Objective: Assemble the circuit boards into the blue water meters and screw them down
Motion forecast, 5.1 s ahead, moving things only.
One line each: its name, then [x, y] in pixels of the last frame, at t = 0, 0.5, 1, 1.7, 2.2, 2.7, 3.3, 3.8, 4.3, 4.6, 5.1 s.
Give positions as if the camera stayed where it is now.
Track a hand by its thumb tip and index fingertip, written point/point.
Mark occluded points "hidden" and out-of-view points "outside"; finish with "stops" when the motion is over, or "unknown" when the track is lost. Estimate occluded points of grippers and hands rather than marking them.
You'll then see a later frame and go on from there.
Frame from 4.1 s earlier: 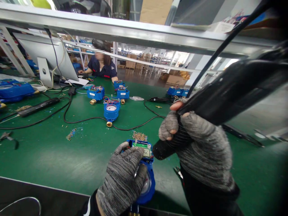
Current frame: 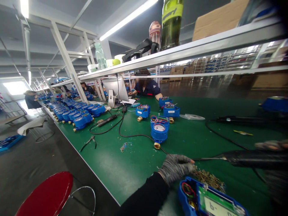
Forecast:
left hand: [200, 169]/[197, 165] [184, 154]/[182, 156] [183, 154]/[183, 155] [184, 156]/[183, 155] [185, 158]/[183, 158] [188, 161]/[184, 157] [186, 159]/[182, 153] [188, 159]/[183, 155] [188, 160]/[183, 155] [188, 160]/[184, 154] [185, 161]/[183, 150]

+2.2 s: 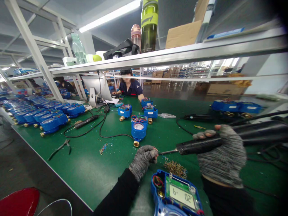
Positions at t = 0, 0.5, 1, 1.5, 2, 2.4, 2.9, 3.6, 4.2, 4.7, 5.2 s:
black electric screwdriver: [229, 139] [230, 138] [230, 137] [230, 138] [230, 137] [231, 138] [242, 139] [282, 158] outside outside [281, 142]
blue water meter with LCD circuit board: [175, 200] [175, 200] [175, 200] [175, 200] [175, 200] [175, 200] [175, 200] [184, 209] [195, 210] [194, 208] [192, 207]
left hand: [157, 152]/[156, 152] [159, 155]/[157, 152] [158, 153]/[155, 148] [159, 153]/[156, 150] [159, 154]/[156, 150] [159, 154]/[157, 149] [157, 155]/[156, 145] [178, 209]/[186, 185] [197, 201]/[188, 179] [192, 199]/[187, 178] [193, 200]/[186, 176]
right hand: [220, 128]/[220, 128] [221, 128]/[220, 129] [220, 128]/[219, 128] [220, 127]/[219, 128] [221, 128]/[219, 128] [222, 127]/[220, 127] [233, 127]/[228, 127] outside/[276, 132] outside [269, 128]/[256, 128] [264, 128]/[251, 127]

